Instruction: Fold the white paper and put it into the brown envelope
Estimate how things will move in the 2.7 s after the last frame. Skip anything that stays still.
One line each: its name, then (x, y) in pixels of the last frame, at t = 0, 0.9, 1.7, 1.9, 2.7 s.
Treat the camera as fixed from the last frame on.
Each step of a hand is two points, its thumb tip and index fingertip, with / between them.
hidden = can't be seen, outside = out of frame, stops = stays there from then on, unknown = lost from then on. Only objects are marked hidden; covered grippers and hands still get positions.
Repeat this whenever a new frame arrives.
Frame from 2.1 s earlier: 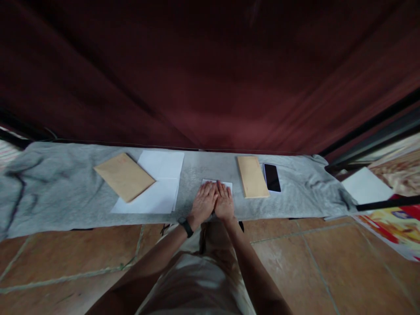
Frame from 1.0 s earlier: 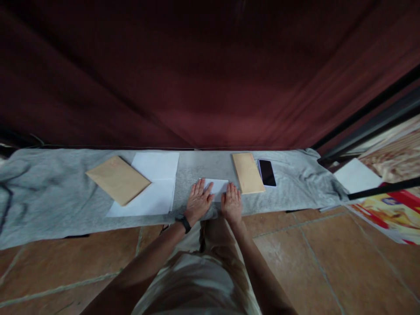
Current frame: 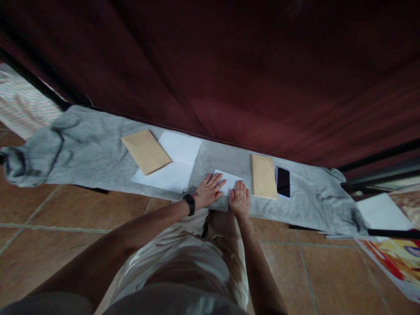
left hand: (222, 193)/(226, 182) (217, 180)/(219, 174) (219, 180)/(218, 177) (220, 180)/(219, 176) (191, 172)/(193, 166)
right hand: (232, 192)/(238, 182) (236, 195)/(242, 185) (241, 188)/(238, 186) stops

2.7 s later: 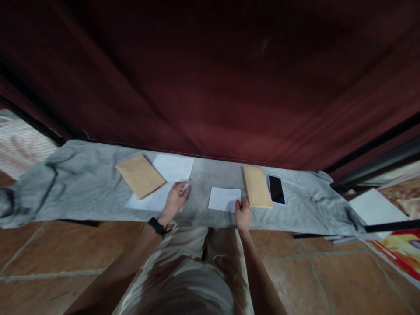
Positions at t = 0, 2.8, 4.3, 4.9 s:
folded white paper: (224, 199) (223, 200) (236, 193) (236, 193)
brown envelope: (140, 175) hidden (193, 178) (199, 182)
right hand: (239, 202)/(238, 200) (237, 203)/(237, 200) (222, 190)/(220, 189) (219, 192)/(217, 193)

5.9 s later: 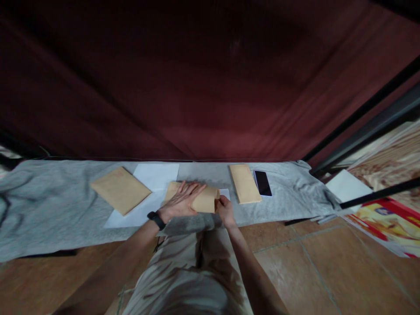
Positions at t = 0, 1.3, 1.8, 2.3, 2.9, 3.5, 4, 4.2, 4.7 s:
brown envelope: (192, 197) (199, 205) (201, 205) (197, 202) (185, 191) (187, 193) stops
left hand: (197, 212)/(205, 186) (202, 219)/(216, 198) (200, 223)/(212, 197) (194, 215)/(209, 194) (183, 205)/(191, 180) (188, 208)/(196, 183) (188, 211)/(194, 184) (181, 212)/(187, 186) (179, 211)/(185, 185)

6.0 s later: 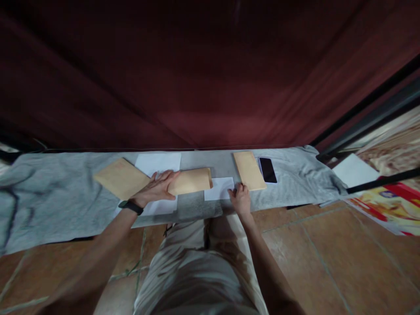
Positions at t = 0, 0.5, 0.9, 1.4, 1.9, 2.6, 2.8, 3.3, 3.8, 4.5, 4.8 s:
folded white paper: (219, 189) (220, 189) (233, 197) (229, 199) (232, 193) (233, 188) (230, 186) (227, 186) (222, 186) (220, 186) hidden
brown envelope: (186, 181) (185, 183) (185, 183) (185, 183) (185, 182) (186, 185) (186, 185) (186, 185) (187, 185) (195, 184) (196, 184)
left hand: (173, 197)/(178, 173) (205, 210)/(207, 193) (215, 206)/(214, 200) (216, 205)/(213, 200) (197, 197)/(197, 169) (197, 199)/(200, 171) (197, 199)/(200, 172) (197, 199)/(200, 172) (198, 200)/(202, 172) (203, 200)/(210, 174) (204, 199)/(211, 174)
right hand: (231, 191)/(237, 185) (229, 193)/(231, 194) (243, 203)/(243, 203) (242, 201)/(239, 200) (244, 197)/(241, 196) (245, 193)/(243, 192) (242, 190)/(240, 188) (238, 187)/(237, 189) (232, 187)/(234, 190) (221, 189)/(218, 190) (221, 189)/(217, 191)

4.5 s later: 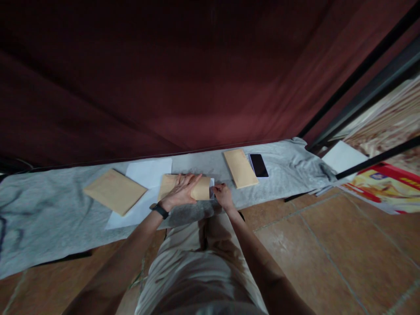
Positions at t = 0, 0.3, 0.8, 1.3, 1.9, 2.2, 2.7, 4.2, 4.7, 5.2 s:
brown envelope: (186, 186) (187, 187) (191, 186) (193, 186) (197, 180) (199, 172) (196, 176) stops
left hand: (196, 201)/(200, 175) (198, 201)/(202, 175) (199, 201)/(205, 176) (197, 193)/(193, 177) (206, 196)/(205, 193) (207, 192)/(204, 190) (192, 191)/(191, 185) (186, 198)/(193, 192) (196, 166)/(199, 158) (204, 168)/(207, 160)
right hand: (213, 188)/(211, 191) (214, 189)/(210, 191) (214, 189)/(211, 191) (216, 189)/(213, 191) (215, 186)/(214, 191) (215, 187)/(214, 191) (218, 191)/(215, 189) (207, 195)/(203, 191) stops

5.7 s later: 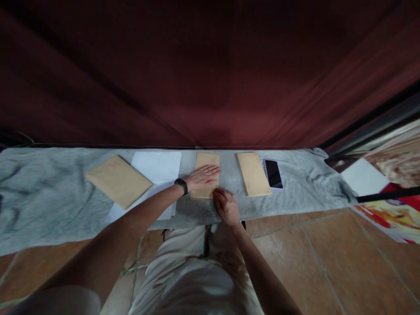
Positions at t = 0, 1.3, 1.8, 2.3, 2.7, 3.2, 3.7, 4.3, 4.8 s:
left hand: (214, 182)/(221, 173) (206, 217)/(215, 203) (204, 217)/(214, 203) (205, 217)/(214, 202) (204, 216)/(211, 205) (204, 216)/(213, 202) (204, 215)/(214, 202) (202, 208)/(208, 200) (198, 201)/(203, 197)
right hand: (217, 199)/(212, 193) (215, 183)/(212, 174) (203, 166)/(204, 157) (196, 177)/(194, 167) (195, 192)/(189, 185) (207, 169)/(208, 159) (204, 175)/(201, 166) (201, 190)/(195, 186) (209, 205)/(204, 196)

